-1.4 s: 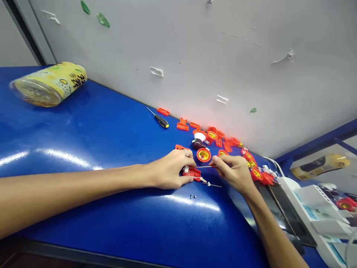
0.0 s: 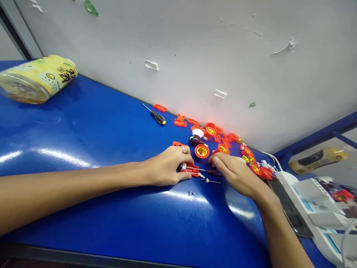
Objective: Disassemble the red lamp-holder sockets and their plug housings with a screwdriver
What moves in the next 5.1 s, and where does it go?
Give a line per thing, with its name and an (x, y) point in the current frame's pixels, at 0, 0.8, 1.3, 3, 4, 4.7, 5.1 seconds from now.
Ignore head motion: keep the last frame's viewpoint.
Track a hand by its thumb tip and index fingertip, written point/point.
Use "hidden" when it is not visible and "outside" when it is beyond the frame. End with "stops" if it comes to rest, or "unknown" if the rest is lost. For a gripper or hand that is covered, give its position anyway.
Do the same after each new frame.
red-handled tester screwdriver: (212, 171) (213, 170) (214, 171) (240, 185) (232, 195) stops
left hand: (193, 175)/(194, 170) (192, 175)/(195, 170) (193, 175)/(195, 172) outside outside unknown
right hand: (211, 157)/(215, 171) (216, 172)/(211, 173) (214, 173)/(211, 174) (249, 191)/(247, 192) outside unknown

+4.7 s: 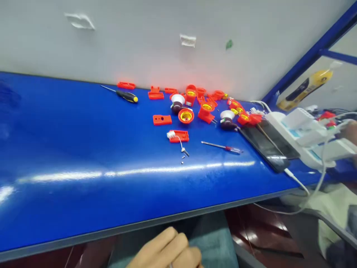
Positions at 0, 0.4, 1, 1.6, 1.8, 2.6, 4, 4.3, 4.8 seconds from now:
red hollow plug housing half: (180, 137) (180, 137) (178, 136) (176, 136) (178, 136) (187, 128) (189, 118) (188, 122) hidden
red plug housing cover with holes: (162, 120) (162, 120) (162, 120) (162, 120) (162, 120) (162, 120) (153, 115) (143, 96) (153, 109)
white switch with wire and prong: (171, 135) (171, 135) (170, 137) (169, 139) (167, 137) (162, 142) stops
small metal pin: hidden hidden hidden hidden hidden hidden (184, 129) (184, 129) (175, 125)

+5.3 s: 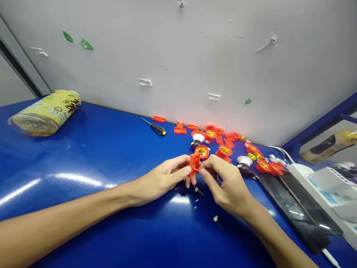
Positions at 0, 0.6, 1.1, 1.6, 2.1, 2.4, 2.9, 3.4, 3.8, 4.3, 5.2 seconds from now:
red hollow plug housing half: hidden hidden hidden (211, 165) (210, 167) (202, 177) (196, 185) (193, 183) (192, 185) (191, 187) (188, 186)
red plug housing cover with holes: (194, 165) (200, 173) (193, 174) (174, 162) (175, 163) (173, 161) (171, 158) stops
white switch with wire and prong: (182, 177) (182, 177) (182, 177) (182, 177) (182, 177) (187, 176) (189, 183) (192, 183) (195, 183) (197, 185) (194, 183)
left hand: (197, 168)/(201, 172) (201, 182)/(201, 176) (187, 165)/(188, 170) (172, 156)/(170, 161) (175, 166)/(182, 164) (182, 182)/(190, 180) (191, 186)/(195, 183) (195, 192)/(194, 179) (195, 199)/(192, 185) (192, 193)/(190, 187) (190, 190)/(185, 186)
right hand: (202, 170)/(201, 176) (202, 176)/(200, 162) (202, 171)/(201, 164) (220, 166)/(219, 162) (213, 172)/(211, 166) (208, 181)/(200, 174) (202, 187)/(197, 176) (195, 185)/(192, 182) (195, 187)/(190, 185) (199, 186)/(189, 184) (196, 186)/(184, 184)

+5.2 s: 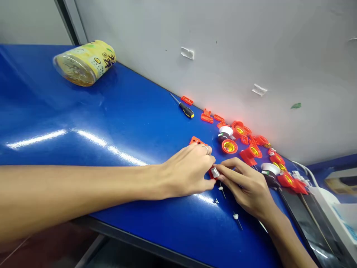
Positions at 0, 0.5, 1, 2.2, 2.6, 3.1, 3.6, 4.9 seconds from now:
red hollow plug housing half: (214, 173) (220, 172) (223, 174) (223, 175) (220, 168) (220, 174) (217, 173) (215, 176)
white switch with wire and prong: (215, 172) (215, 171) (222, 173) (222, 174) (220, 168) (219, 170) (218, 171) (213, 172)
left hand: (213, 177)/(207, 172) (216, 177)/(214, 165) (224, 171)/(225, 174) (219, 167)/(216, 172) (212, 163)/(211, 168) (211, 175)/(206, 172) (214, 179)/(208, 171) (209, 177)/(205, 176)
right hand: (221, 175)/(211, 170) (232, 175)/(225, 168) (229, 173)/(221, 172) (225, 176)/(223, 166) (221, 174)/(217, 162) (226, 174)/(221, 165) (224, 175)/(219, 171) (222, 176)/(213, 173)

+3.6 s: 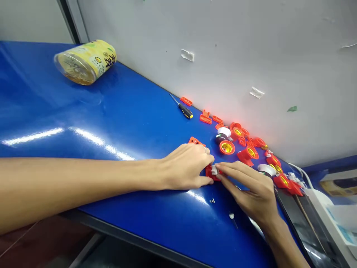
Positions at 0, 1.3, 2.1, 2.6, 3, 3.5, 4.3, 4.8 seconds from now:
right hand: (221, 175)/(215, 171) (218, 176)/(209, 173) (218, 177)/(211, 174) (217, 177)/(211, 174) (218, 179)/(212, 176) (219, 175)/(214, 176) (217, 177)/(211, 177) (216, 176)/(209, 176)

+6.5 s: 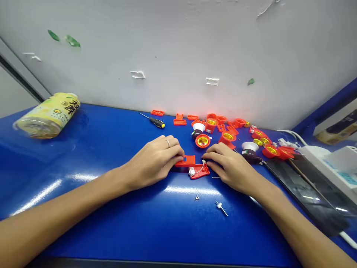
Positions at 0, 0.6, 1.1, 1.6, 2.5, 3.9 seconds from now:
red hollow plug housing half: (199, 171) (199, 171) (199, 171) (192, 177) (192, 179) (189, 175)
red plug housing cover with holes: (186, 161) (190, 160) (180, 155) (178, 152) (178, 152) hidden
white switch with wire and prong: (192, 171) (190, 171) (189, 171) (187, 177) (187, 179) (184, 174)
metal plug prong with white base: (221, 208) (221, 208) (221, 208) (221, 208) (221, 208) (228, 170)
left hand: (180, 154)/(182, 159) (183, 154)/(184, 159) (184, 157)/(186, 153) (196, 180)/(200, 176) (195, 183)/(198, 178) (192, 179)/(198, 173)
right hand: (208, 162)/(202, 160) (214, 170)/(209, 173) (214, 174)/(211, 179) (209, 176)/(207, 183) (210, 183)/(213, 192) (228, 174)/(223, 176)

